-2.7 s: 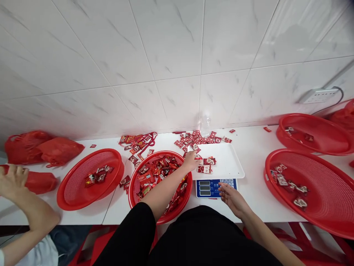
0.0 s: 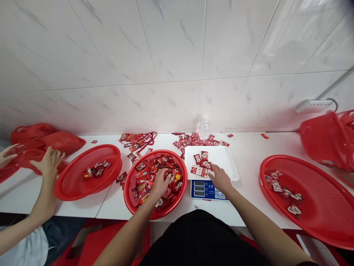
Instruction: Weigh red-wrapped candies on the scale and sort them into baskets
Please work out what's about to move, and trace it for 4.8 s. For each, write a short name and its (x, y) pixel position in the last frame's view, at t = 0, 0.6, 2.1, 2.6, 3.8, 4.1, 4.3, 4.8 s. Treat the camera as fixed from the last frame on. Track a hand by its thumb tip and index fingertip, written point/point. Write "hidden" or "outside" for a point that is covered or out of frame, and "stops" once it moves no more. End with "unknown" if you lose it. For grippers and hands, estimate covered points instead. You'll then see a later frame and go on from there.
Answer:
handful of red-wrapped candies: (201, 164) (201, 164) (201, 164) (205, 161) (208, 165) (204, 161) (199, 160) (138, 172)
dark red candy packet: hidden hidden (218, 190) (218, 191) (219, 193) (220, 193) (219, 193) (213, 199)
left hand: (169, 174)/(169, 169) (167, 175)/(168, 169) (207, 185)/(205, 167) (211, 172)/(210, 159) (212, 165)/(210, 162) (208, 155)/(205, 156) (201, 153)/(201, 156) (143, 166)/(144, 165)
right hand: (208, 172)/(210, 163) (212, 190)/(214, 180) (216, 181)/(209, 182) (217, 182)/(211, 186) (217, 183)/(212, 190) (218, 184)/(212, 188) (218, 184)/(212, 188) (210, 192)/(206, 193)

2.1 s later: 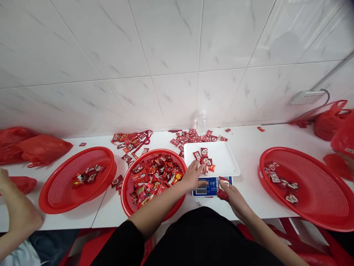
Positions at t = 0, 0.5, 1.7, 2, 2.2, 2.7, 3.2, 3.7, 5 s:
handful of red-wrapped candies: (204, 161) (205, 159) (209, 163) (205, 159) (200, 158) (135, 176) (78, 189) hidden (87, 181)
dark red candy packet: (223, 189) (223, 189) (224, 191) (225, 191) (225, 192) (218, 199) (220, 201) (218, 198) (215, 166)
left hand: (210, 184)/(207, 165) (213, 170)/(210, 156) (214, 162)/(211, 159) (208, 153)/(206, 154) (202, 151)/(202, 154) (140, 169)/(141, 168) (78, 185)/(80, 181) unknown
right hand: (221, 180)/(213, 181) (221, 180)/(215, 184) (222, 182)/(216, 189) (223, 182)/(216, 187) (223, 183)/(216, 186) (215, 191)/(210, 193) (217, 193)/(213, 195) (214, 190)/(211, 191) (216, 182)/(214, 180)

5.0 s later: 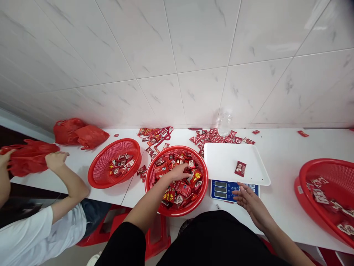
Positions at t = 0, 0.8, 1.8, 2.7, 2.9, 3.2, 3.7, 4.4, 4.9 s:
bunch of red and orange candies: hidden (180, 160) (221, 161) stops
small red and white candies: hidden hidden hidden (182, 154) (182, 155) (190, 157) (216, 152) (225, 154) (225, 154)
left hand: (191, 174)/(190, 168) (184, 159)/(182, 161) (194, 163)/(189, 157) (186, 154)/(182, 153) (183, 152)/(181, 153) (190, 153)/(190, 154) (220, 151)/(216, 149) (206, 156)/(203, 148) (197, 175)/(194, 168)
right hand: (241, 185)/(237, 183) (240, 189)/(236, 187) (241, 191)/(236, 189) (238, 190)/(234, 189) (240, 191)/(235, 190) (239, 191)/(235, 190) (242, 192)/(237, 191) (242, 185)/(240, 181) (227, 178)/(228, 168)

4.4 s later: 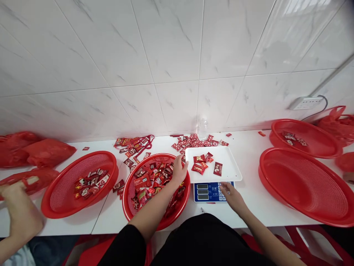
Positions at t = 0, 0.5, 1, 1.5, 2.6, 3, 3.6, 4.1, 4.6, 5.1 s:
bunch of red and orange candies: (201, 164) (201, 164) (201, 164) (201, 164) (201, 164) (201, 164) (201, 164) (196, 165) (201, 157) (263, 172)
pair of red candy packets: hidden hidden hidden (172, 174) (174, 176) (176, 176) (177, 184) (175, 184) (174, 185) (180, 184)
left hand: (187, 163)/(185, 155) (180, 184)/(177, 178) (178, 183)/(175, 189) (179, 176)/(173, 170) (167, 169)/(179, 166) (165, 166)/(180, 164) (169, 174)/(180, 172) (169, 175)/(177, 172) (169, 175)/(176, 173) (174, 174)/(183, 173)
right hand: (221, 187)/(219, 183) (208, 182)/(208, 172) (218, 199)/(216, 190) (218, 201)/(215, 194) (214, 194)/(212, 185) (243, 161)/(220, 150) (196, 170)/(197, 157) (196, 173)/(194, 163) (200, 160)/(201, 158) (268, 164)/(264, 164)

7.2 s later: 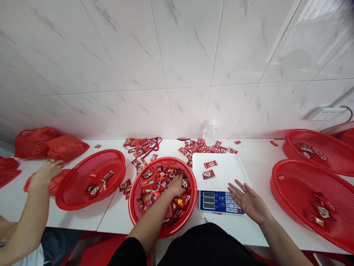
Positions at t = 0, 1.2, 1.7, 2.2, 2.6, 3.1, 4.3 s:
red and orange candy packets: hidden (192, 188) (217, 186) (219, 175) stops
left hand: (186, 191)/(183, 175) (195, 189)/(192, 179) (220, 188)/(217, 179) (199, 174)/(194, 164) (178, 185)/(173, 175) (180, 183)/(178, 175) (205, 194)/(204, 191)
right hand: (243, 185)/(235, 180) (222, 192)/(214, 188) (223, 183)/(218, 179) (229, 179)/(229, 174) (222, 184)/(217, 179) (224, 200)/(218, 195) (206, 199)/(203, 194)

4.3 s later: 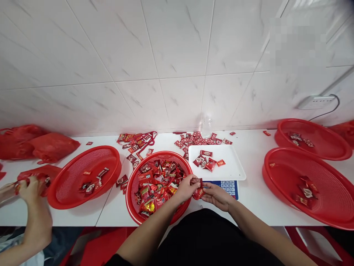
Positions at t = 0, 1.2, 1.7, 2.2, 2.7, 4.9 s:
red-wrapped candy: (197, 189) (181, 173) hidden hidden hidden hidden
handful of red candy packets: hidden hidden (202, 159) (201, 158) (210, 150) hidden
left hand: (201, 184)/(200, 181) (184, 175)/(183, 169) (184, 182)/(178, 171) (183, 182)/(179, 174) (183, 182)/(180, 175) (185, 183)/(183, 176)
right hand: (202, 189)/(199, 184) (218, 170)/(217, 168) (200, 159)/(206, 150) (197, 161)/(199, 157) (207, 148)/(208, 149) unknown

